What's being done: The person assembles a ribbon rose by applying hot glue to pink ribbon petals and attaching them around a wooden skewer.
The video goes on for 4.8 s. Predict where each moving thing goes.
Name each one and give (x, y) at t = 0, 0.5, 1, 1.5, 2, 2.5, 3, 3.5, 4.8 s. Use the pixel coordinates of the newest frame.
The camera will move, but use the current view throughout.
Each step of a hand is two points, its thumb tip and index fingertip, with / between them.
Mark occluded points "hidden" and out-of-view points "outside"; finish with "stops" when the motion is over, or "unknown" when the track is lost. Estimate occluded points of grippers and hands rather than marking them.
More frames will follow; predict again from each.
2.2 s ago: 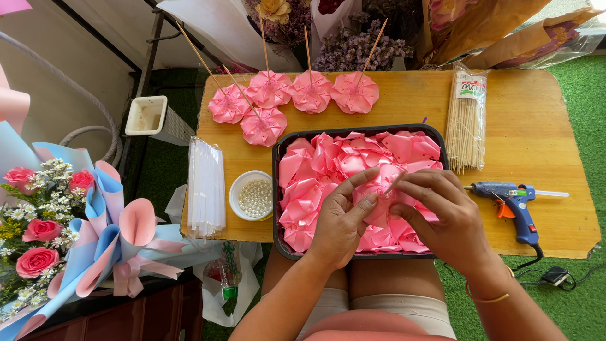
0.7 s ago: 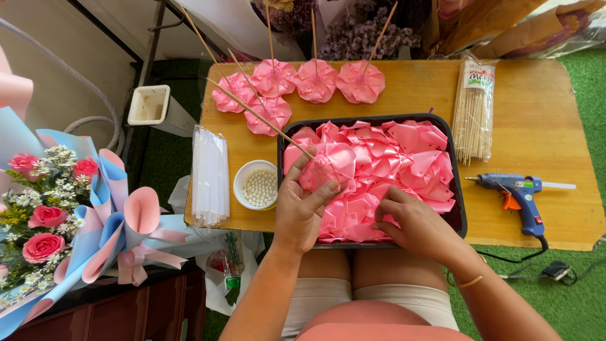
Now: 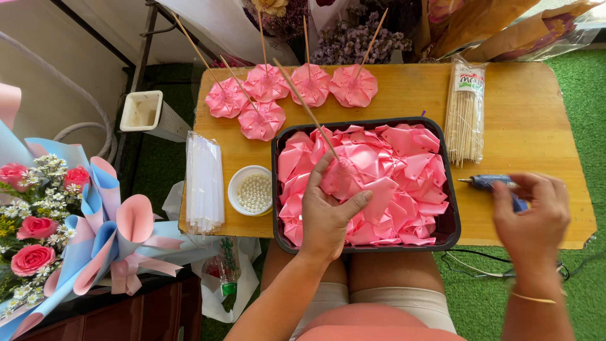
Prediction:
pink ribbon rose on wooden skewer: (347, 173) (358, 164) (363, 165) (367, 168) (371, 168) (377, 168) (388, 173) (384, 179) (390, 187)
blue hot glue gun: (502, 187) (534, 181) (480, 200) (492, 191) (502, 184) (510, 194) stops
pink ribbon petal: (379, 197) (390, 186) (395, 189) (400, 190) (402, 196) (410, 195) (419, 199) (439, 198) (412, 193)
left hand: (370, 195)/(335, 153) (382, 179)/(344, 144) (390, 182)/(352, 143) (391, 187)/(353, 146) (395, 190)/(360, 148) (400, 189)/(368, 148) (407, 190)/(377, 153) (377, 180)/(362, 156) (391, 193)/(389, 164)
right hand: (500, 183)/(514, 178) (502, 212)/(524, 205) (461, 222)/(491, 224) (476, 210)/(502, 212) (482, 202)/(512, 215) (500, 215)/(528, 205) (404, 226)/(410, 207) (439, 216)/(443, 210) (406, 210)/(407, 209)

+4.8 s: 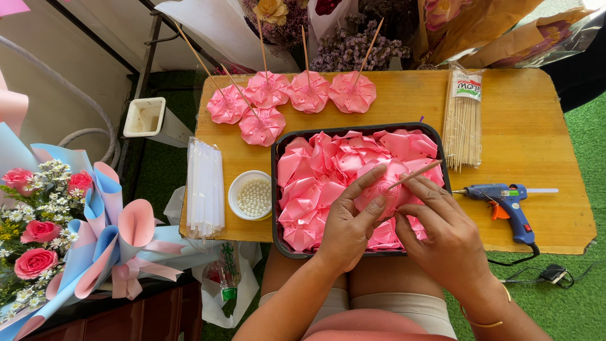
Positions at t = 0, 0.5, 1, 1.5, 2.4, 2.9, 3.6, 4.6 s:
pink ribbon rose on wooden skewer: (384, 190) (391, 191) (391, 190) (383, 187) (308, 181) (359, 183) (332, 164) (360, 154)
blue hot glue gun: (504, 199) (504, 199) (504, 199) (504, 199) (504, 199) (504, 199) (501, 196) (466, 193)
pink ribbon petal: hidden hidden hidden hidden hidden (387, 221) (365, 187) (392, 176)
left hand: (385, 197)/(383, 168) (384, 198)/(382, 170) (379, 196)/(376, 169) (375, 194)/(363, 159) (308, 198)/(290, 162) (379, 216)/(351, 162) (355, 181)/(322, 142) (385, 168)/(348, 131)
right hand: (400, 213)/(401, 213) (403, 209)/(409, 185) (389, 207)/(401, 176) (395, 207)/(413, 170) (366, 217)/(369, 211) (400, 215)/(408, 211) (507, 218)/(518, 204) (448, 211)/(476, 221)

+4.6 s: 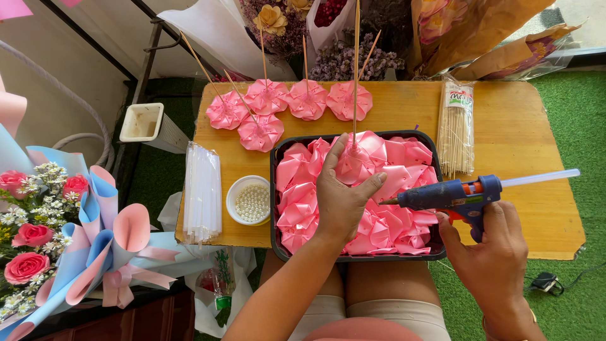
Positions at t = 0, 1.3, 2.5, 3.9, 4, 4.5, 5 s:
pink ribbon rose on wooden skewer: (359, 160) (355, 163) (377, 169) (382, 189) stops
blue hot glue gun: (462, 198) (525, 188) (501, 205) stops
pink ribbon petal: (391, 182) (388, 186) (413, 196) (423, 200) (419, 201) (403, 196) hidden
left hand: (384, 174)/(348, 137) (378, 180)/(345, 142) (401, 188)/(365, 149) (380, 199)/(377, 164) stops
right hand: (445, 216)/(472, 226) (498, 210)/(530, 217) (390, 212)/(404, 197) (412, 221)/(414, 221) (408, 218)/(411, 220) (393, 215)/(396, 216) (389, 212)/(393, 210)

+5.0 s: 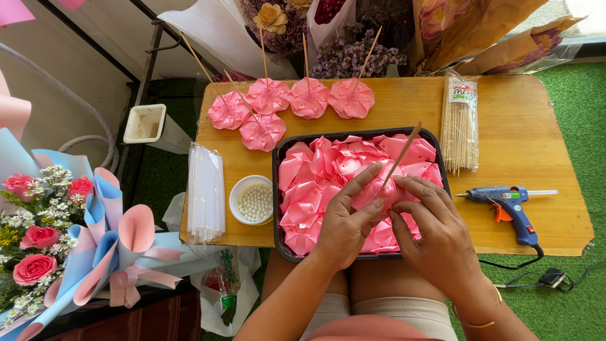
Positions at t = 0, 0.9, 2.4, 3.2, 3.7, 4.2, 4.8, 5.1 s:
pink ribbon rose on wooden skewer: (383, 190) (377, 187) (356, 189) (354, 179) (353, 180) (354, 181) (360, 184) (357, 188)
blue hot glue gun: (507, 202) (507, 202) (507, 202) (510, 200) (459, 226) (460, 220) (471, 208) (525, 202)
pink ribbon petal: hidden hidden (385, 223) (382, 206) (382, 207) (380, 208) (381, 215) (382, 220)
left hand: (383, 200)/(379, 167) (377, 199)/(363, 160) (369, 217)/(347, 160) (377, 198)/(350, 153) (377, 197)/(349, 153) (374, 200)/(349, 158) (378, 208)/(355, 163) (376, 212)/(353, 167)
right hand: (392, 211)/(396, 209) (373, 213)/(388, 179) (401, 216)/(402, 195) (489, 232)/(498, 213) (445, 240)/(469, 228) (452, 234)/(469, 226) (459, 227)/(479, 216) (502, 221)/(530, 225)

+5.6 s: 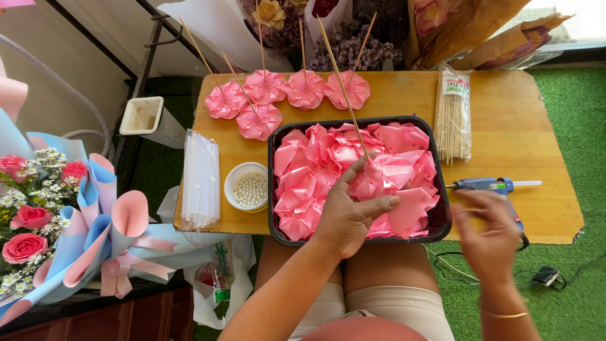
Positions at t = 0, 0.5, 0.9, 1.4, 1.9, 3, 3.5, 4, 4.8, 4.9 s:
pink ribbon rose on wooden skewer: (379, 176) (378, 177) (361, 172) (350, 173) (360, 177) (360, 181) (365, 182) (367, 183) (345, 154) (350, 147)
pink ribbon petal: (407, 210) (409, 211) (426, 207) (440, 197) (403, 187) (381, 185) hidden hidden hidden hidden
left hand: (394, 204)/(371, 154) (398, 202)/(368, 155) (352, 176)/(347, 154) (355, 189)/(335, 149) (351, 185)/(347, 157) (347, 185)/(349, 158) (347, 186)/(349, 161) (349, 186)/(348, 160) (347, 169)/(304, 124) (348, 168)/(309, 122)
right hand: (455, 206)/(460, 194) (395, 228)/(401, 205) (424, 222)/(427, 222) (441, 215)/(446, 215) (399, 206)/(400, 208) (375, 204)/(375, 197) (366, 190)/(371, 178) (361, 199)/(370, 174) (397, 189)/(372, 183) (393, 189)/(360, 197)

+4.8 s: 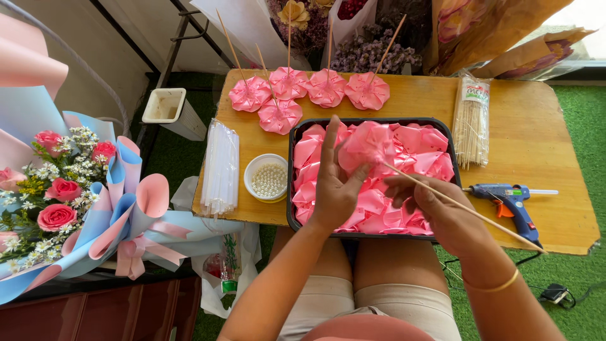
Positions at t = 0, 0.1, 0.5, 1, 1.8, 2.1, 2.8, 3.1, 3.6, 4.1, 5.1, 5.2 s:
pink ribbon rose on wooden skewer: (367, 150) (373, 144) (456, 133) (472, 198) (363, 155) (308, 163) (360, 155) (366, 163) (338, 153) (347, 153) (349, 157) (350, 158)
blue hot glue gun: (508, 199) (508, 199) (508, 199) (508, 199) (508, 199) (508, 199) (508, 199) (508, 199) (503, 199) (488, 183) (467, 177) (470, 176)
pink ribbon petal: hidden hidden hidden hidden hidden hidden (383, 192) (388, 197) (372, 168) (379, 167) (381, 173) (382, 174)
left hand: (369, 164)/(330, 119) (370, 162)/(336, 116) (281, 169)/(274, 129) (299, 212)/(295, 176) (372, 175)/(374, 146) (318, 168)/(304, 143) (376, 188)/(355, 135) (380, 193)/(364, 142) (361, 165)/(328, 136) (370, 163)/(335, 136) (372, 171)/(339, 143) (374, 172)/(341, 144)
right hand: (417, 185)/(391, 180) (413, 185)/(379, 192) (418, 176)/(404, 181) (419, 178)/(406, 181) (419, 143)/(393, 169) (355, 216)/(358, 205) (399, 196)/(391, 191) (396, 191)/(392, 179) (498, 226)/(524, 223) (454, 210)/(481, 197) (450, 197)/(472, 202) (453, 195)/(473, 200)

